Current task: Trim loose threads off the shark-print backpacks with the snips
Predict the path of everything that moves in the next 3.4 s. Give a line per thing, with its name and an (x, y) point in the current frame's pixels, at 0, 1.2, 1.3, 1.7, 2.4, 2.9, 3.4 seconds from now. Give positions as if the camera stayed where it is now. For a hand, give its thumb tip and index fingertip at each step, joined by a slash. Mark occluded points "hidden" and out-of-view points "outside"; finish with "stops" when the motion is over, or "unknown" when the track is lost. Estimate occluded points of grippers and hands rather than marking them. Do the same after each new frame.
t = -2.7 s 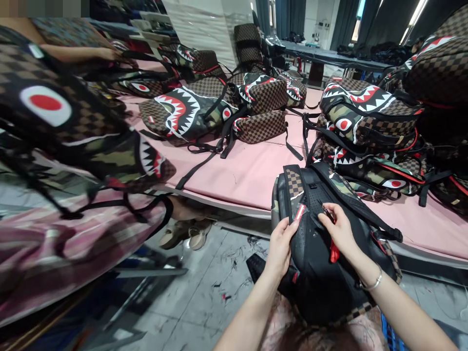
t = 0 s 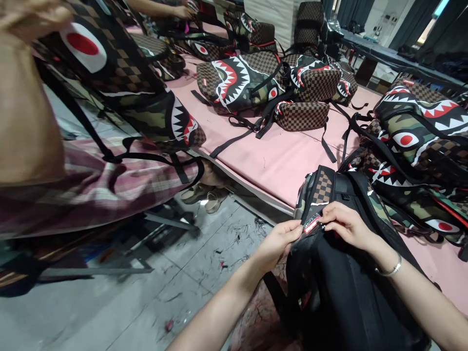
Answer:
shark-print checkered backpack with black padded back: (351, 265) (362, 272) (363, 271) (359, 266) (358, 261) stops
red-handled thread snips: (325, 220) (360, 240) (359, 240) (360, 235) (359, 216) (350, 211) (348, 206)
left hand: (307, 228)/(312, 233) (333, 246)/(332, 225) (335, 246)/(333, 225) (329, 245)/(329, 225) (318, 244)/(324, 226) (313, 242)/(321, 224) (312, 241)/(320, 224)
right hand: (327, 224)/(321, 222) (349, 238)/(347, 236) (348, 238)/(347, 235) (349, 231)/(349, 229) (345, 224)/(345, 218) (337, 221)/(337, 216) (338, 219)/(337, 212)

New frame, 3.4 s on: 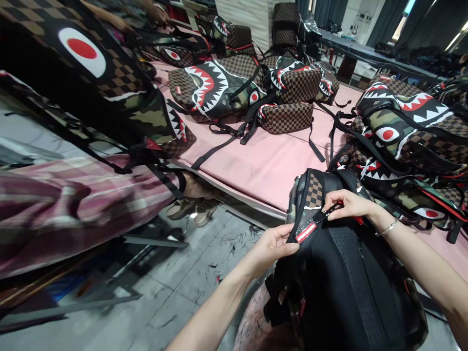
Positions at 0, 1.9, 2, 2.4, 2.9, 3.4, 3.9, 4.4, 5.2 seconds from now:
shark-print checkered backpack with black padded back: (349, 260) (349, 265) (354, 270) (363, 284) (368, 286) (375, 282) (373, 279) (377, 282) (360, 273)
red-handled thread snips: (337, 207) (454, 301) (448, 303) (429, 325) (432, 347) (444, 307) (431, 298) (432, 302) (399, 314)
right hand: (329, 221)/(328, 214) (435, 298)/(419, 277) (426, 305)/(410, 278) (405, 313)/(398, 294) (416, 320)/(398, 300) (452, 314)/(433, 295) (434, 296)/(419, 289) (439, 299)/(422, 292) (403, 304)/(398, 311)

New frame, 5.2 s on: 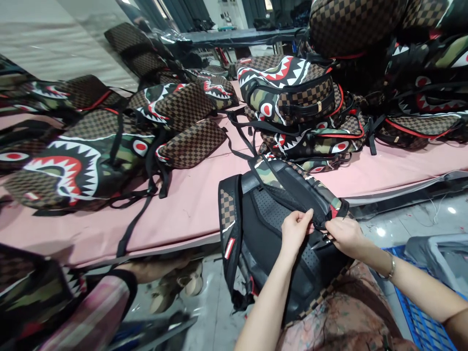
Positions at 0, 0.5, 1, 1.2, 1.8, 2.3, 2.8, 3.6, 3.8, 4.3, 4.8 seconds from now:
red-handled thread snips: (329, 237) (336, 208) (328, 208) (328, 207) (326, 209) (328, 209) (329, 206) (330, 210) stops
right hand: (328, 229)/(329, 236) (337, 212)/(333, 206) (327, 210)/(326, 209) (328, 211)/(325, 207) (327, 212)/(324, 207) (327, 211)/(324, 208) (325, 209)/(322, 206) (331, 212)/(327, 210) (329, 215)/(325, 213) (330, 210)/(327, 208) (328, 214)/(326, 212)

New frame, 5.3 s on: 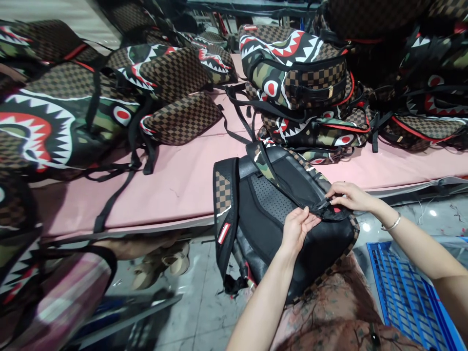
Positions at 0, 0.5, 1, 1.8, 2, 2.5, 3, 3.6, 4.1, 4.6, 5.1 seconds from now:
shark-print checkered backpack with black padded back: (284, 219) (284, 220) (283, 222) (273, 234) (275, 238) (278, 231) (284, 226) (286, 225) stops
red-handled thread snips: (331, 201) (327, 203) (353, 217) (354, 251) (351, 247) (309, 243) (308, 241) (312, 237) (319, 237) (325, 225) (319, 227)
left hand: (311, 207)/(306, 216) (311, 207)/(306, 216) (310, 206)/(309, 214) (263, 265)/(283, 245) (211, 248)/(232, 242) (283, 255)/(290, 260) (294, 249)/(298, 257) (295, 246)/(300, 249) (295, 249)/(302, 250) (307, 254)/(306, 248) (297, 246)/(297, 242)
right hand: (330, 202)/(327, 200) (326, 206)/(324, 204) (341, 227)/(344, 218) (338, 237)/(341, 237) (341, 248)/(348, 247) (304, 250)/(299, 243) (304, 246)/(301, 245) (309, 240)/(308, 242) (317, 240)/(314, 238) (304, 229)/(309, 227) (318, 229)/(314, 224)

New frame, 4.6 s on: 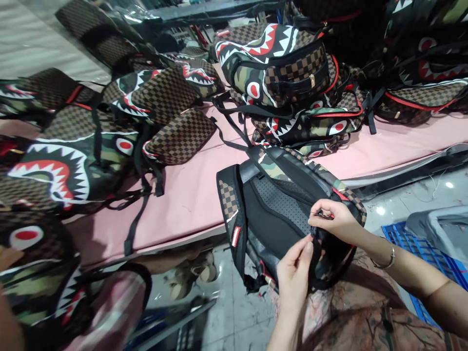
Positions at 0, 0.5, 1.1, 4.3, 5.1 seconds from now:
shark-print checkered backpack with black padded back: (290, 219) (290, 219) (287, 219) (297, 186) (284, 218)
red-handled thread snips: (326, 214) (321, 217) (325, 232) hidden (328, 198)
left hand: (313, 245)/(312, 239) (302, 238)/(302, 235) (301, 243)/(305, 249) (316, 185)/(320, 193) (323, 205)/(324, 197)
right hand: (306, 221)/(312, 219) (320, 219)/(316, 215) (329, 230)/(323, 231) (323, 203)/(327, 196) (324, 197)/(314, 194)

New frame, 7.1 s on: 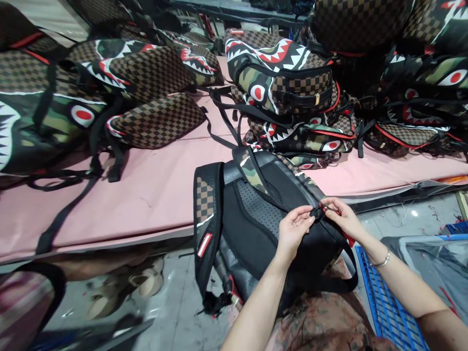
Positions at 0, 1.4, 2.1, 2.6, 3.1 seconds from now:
shark-print checkered backpack with black padded back: (269, 232) (276, 247) (281, 240) (201, 178) hidden
red-handled thread snips: (334, 211) (335, 223) (333, 206) (337, 203) (371, 237)
left hand: (316, 218)/(312, 209) (300, 224)/(299, 219) (217, 198)/(208, 200) unknown
right hand: (325, 211)/(321, 205) (319, 218)/(319, 221) (326, 204)/(324, 208) (334, 188)/(328, 182) unknown

